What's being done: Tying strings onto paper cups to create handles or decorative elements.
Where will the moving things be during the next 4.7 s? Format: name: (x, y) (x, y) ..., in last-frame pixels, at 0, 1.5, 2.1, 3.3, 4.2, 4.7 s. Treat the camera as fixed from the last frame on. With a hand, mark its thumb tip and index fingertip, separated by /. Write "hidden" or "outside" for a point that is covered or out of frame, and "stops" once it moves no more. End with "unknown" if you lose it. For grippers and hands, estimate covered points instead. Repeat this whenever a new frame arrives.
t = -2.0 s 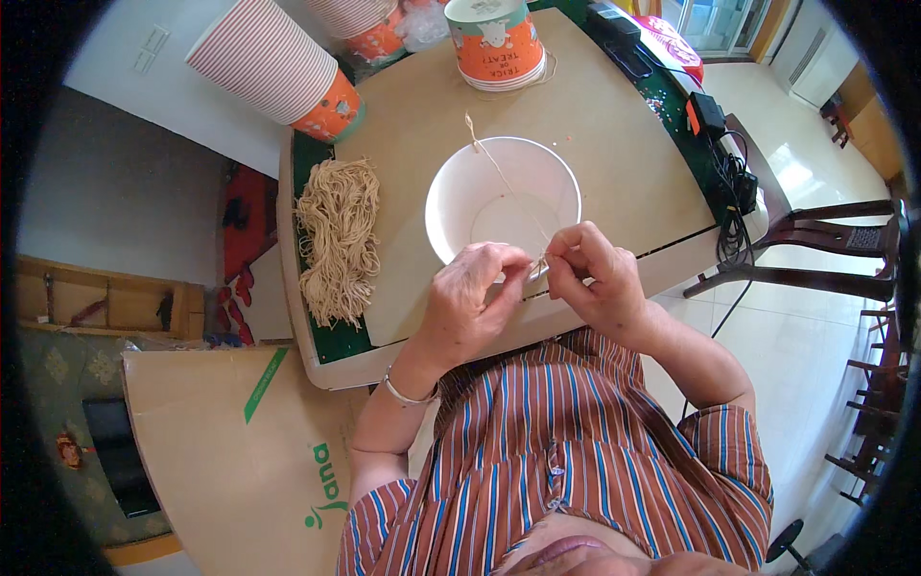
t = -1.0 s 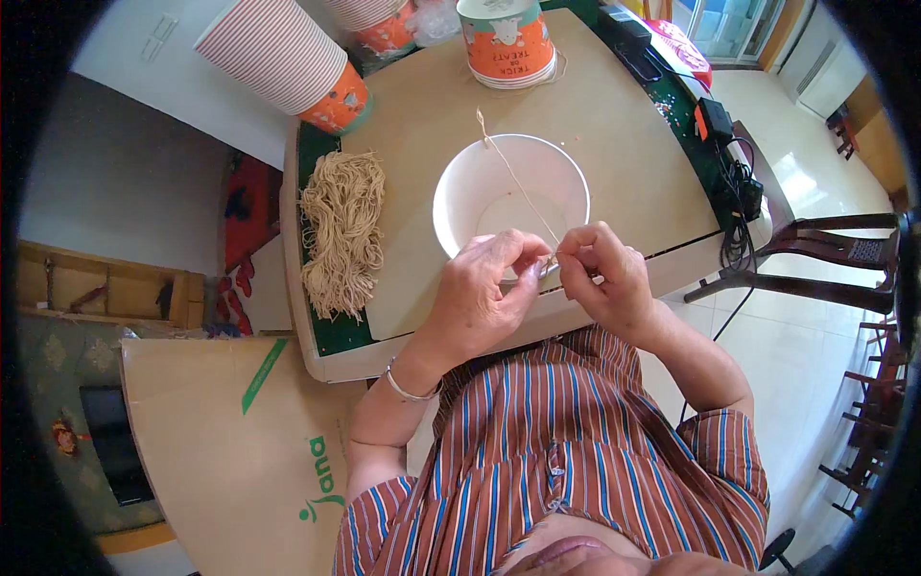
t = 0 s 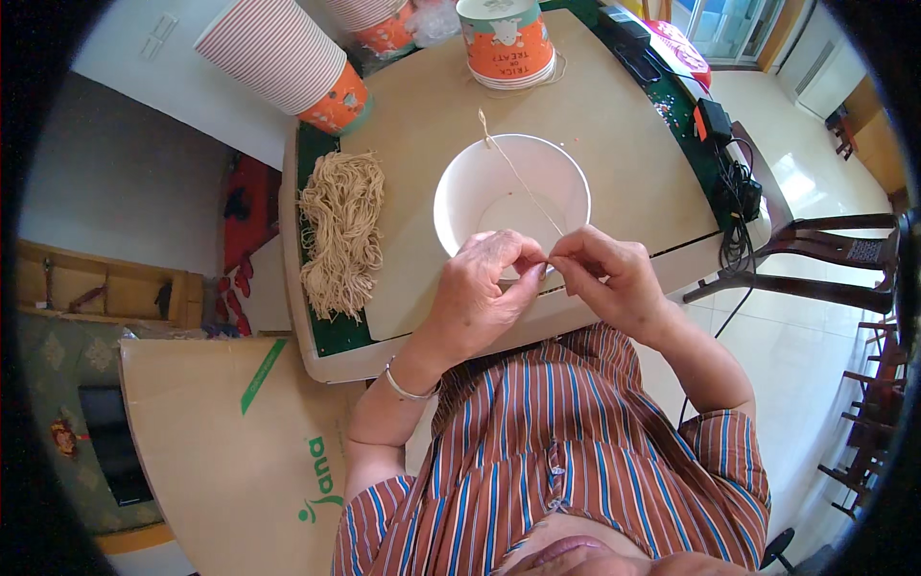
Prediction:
left hand: (530, 267)/(533, 257) (547, 268)/(551, 254) (547, 272)/(545, 263) (527, 265)/(533, 256) (552, 279)/(557, 265) (545, 283)/(545, 270)
right hand: (560, 264)/(557, 253) (561, 265)/(566, 256) (568, 264)/(573, 255) (583, 282)/(572, 254) (591, 273)/(557, 250) (581, 263)/(552, 241)

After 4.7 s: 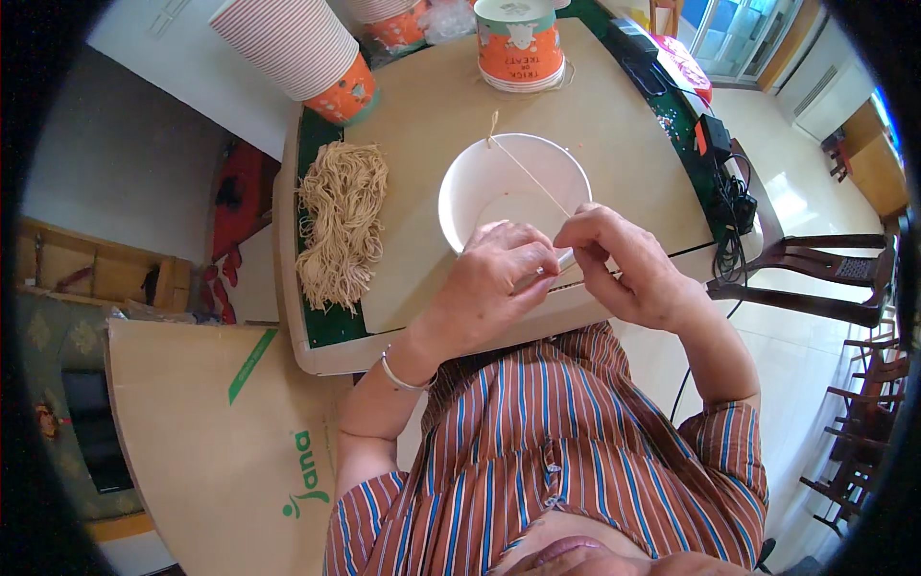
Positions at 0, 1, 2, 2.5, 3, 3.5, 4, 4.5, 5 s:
beige paper string: (544, 190) (562, 189) (571, 191) (587, 179) (600, 162) (566, 148) hidden hidden hidden
left hand: (549, 282)/(550, 268) (548, 275)/(547, 263) (548, 274)/(551, 265) (549, 269)/(553, 261) (553, 266)/(554, 259) (559, 267)/(564, 261) (563, 270)/(566, 266) (563, 243)/(556, 226) (475, 173)/(465, 170)
right hand: (588, 263)/(563, 239) (600, 255)/(586, 236) (599, 247)/(590, 231) (608, 223)/(603, 219) (617, 182)/(614, 174) (577, 157)/(563, 142) (563, 148)/(559, 142) (583, 185)/(570, 153) (583, 184)/(567, 158)

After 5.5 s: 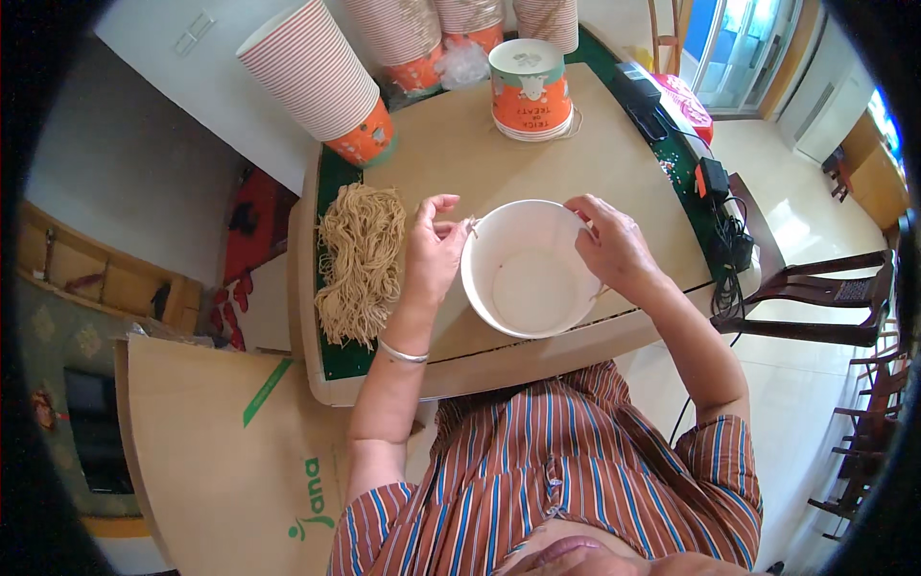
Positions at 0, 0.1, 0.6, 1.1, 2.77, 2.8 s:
orange paper cup with white interior: (530, 268) (530, 268) (532, 269) (530, 251) (537, 3) (535, 8)
left hand: (466, 219)/(463, 207) (457, 220)/(452, 207) (476, 236)/(472, 233) (466, 230)/(462, 231) (488, 33)/(483, 25) (488, 37)/(483, 30)
right hand: (587, 233)/(571, 211) (587, 233)/(573, 212) (585, 229)/(570, 207) (595, 231)/(606, 223) (588, 56)/(583, 43) (585, 59)/(580, 46)

